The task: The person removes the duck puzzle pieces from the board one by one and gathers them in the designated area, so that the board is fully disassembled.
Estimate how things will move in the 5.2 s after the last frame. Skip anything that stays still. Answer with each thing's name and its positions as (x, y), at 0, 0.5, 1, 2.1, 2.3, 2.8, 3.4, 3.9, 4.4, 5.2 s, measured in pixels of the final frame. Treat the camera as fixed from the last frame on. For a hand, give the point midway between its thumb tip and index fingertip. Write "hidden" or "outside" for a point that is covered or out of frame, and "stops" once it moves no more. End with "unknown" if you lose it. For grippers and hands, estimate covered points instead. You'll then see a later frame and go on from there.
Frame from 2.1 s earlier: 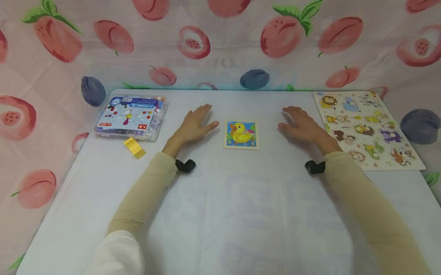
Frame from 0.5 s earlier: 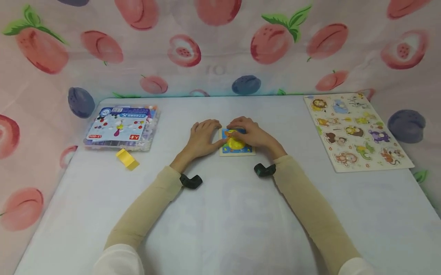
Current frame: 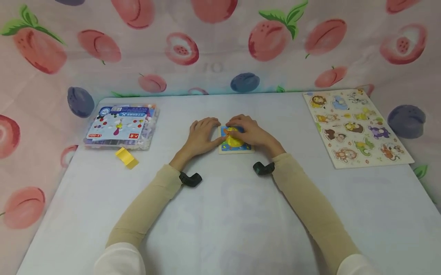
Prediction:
blue puzzle piece with orange duck beak: (225, 130) (226, 129) (226, 130) (249, 125) (252, 124) (258, 126) stops
right hand: (230, 130) (229, 129) (229, 127) (252, 120) (256, 119) (261, 121) (263, 123) (254, 123) (233, 132) (230, 132)

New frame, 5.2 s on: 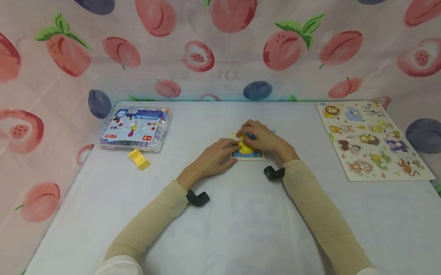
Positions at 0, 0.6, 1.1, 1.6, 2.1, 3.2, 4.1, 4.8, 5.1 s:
puzzle piece with yellow duck head: (243, 138) (243, 137) (244, 137) (243, 137) (243, 136) (244, 137) (245, 131) (266, 127) (273, 128)
right hand: (241, 138) (242, 135) (242, 134) (243, 134) (243, 132) (245, 136) (247, 127) (267, 123) (275, 123)

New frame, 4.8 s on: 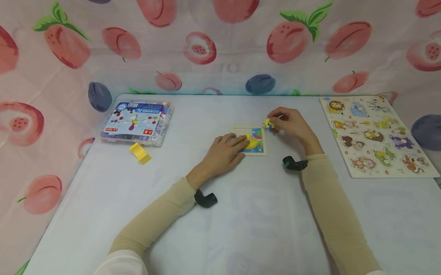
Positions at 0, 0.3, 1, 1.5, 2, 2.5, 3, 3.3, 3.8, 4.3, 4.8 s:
puzzle piece with yellow duck head: (269, 123) (276, 124) (288, 128) (289, 129) stops
right hand: (269, 118) (277, 119) (289, 123) (291, 124) (291, 123) (286, 120) (268, 125) (259, 131) (254, 135) stops

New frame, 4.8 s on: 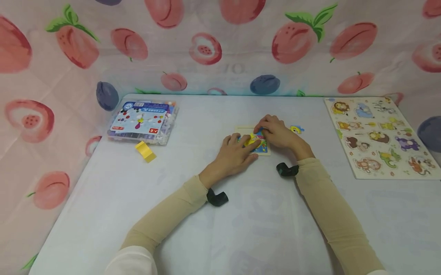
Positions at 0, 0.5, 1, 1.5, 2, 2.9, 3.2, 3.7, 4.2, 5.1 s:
blue corner puzzle piece: (260, 133) (259, 132) (260, 129) (273, 123) (286, 120) (306, 121) (311, 122) (311, 127) stops
right hand: (260, 132) (258, 129) (259, 132) (271, 126) (285, 122) (304, 122) (308, 123) (309, 125) (310, 125) (302, 120)

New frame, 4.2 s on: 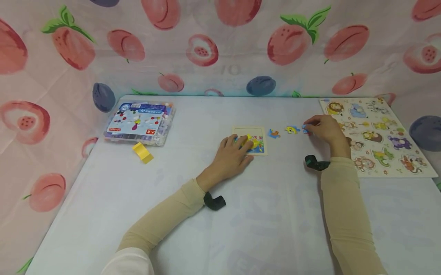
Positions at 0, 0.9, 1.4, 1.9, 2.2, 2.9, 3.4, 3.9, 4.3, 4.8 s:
blue and yellow edge puzzle piece: hidden (240, 140) (240, 140) (240, 140) (240, 139) (240, 139) (241, 140) (246, 137) (255, 132) (266, 133)
left hand: (253, 150) (254, 157) stops
right hand: (305, 126) (298, 120) (254, 132) (248, 135) (247, 136) (246, 137) (245, 138) (249, 135) (260, 130) (271, 129)

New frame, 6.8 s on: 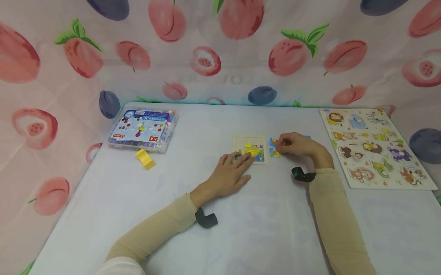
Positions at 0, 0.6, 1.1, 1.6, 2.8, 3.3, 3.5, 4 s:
right hand: (278, 150) (278, 150) (277, 149) (259, 142) (253, 142) stops

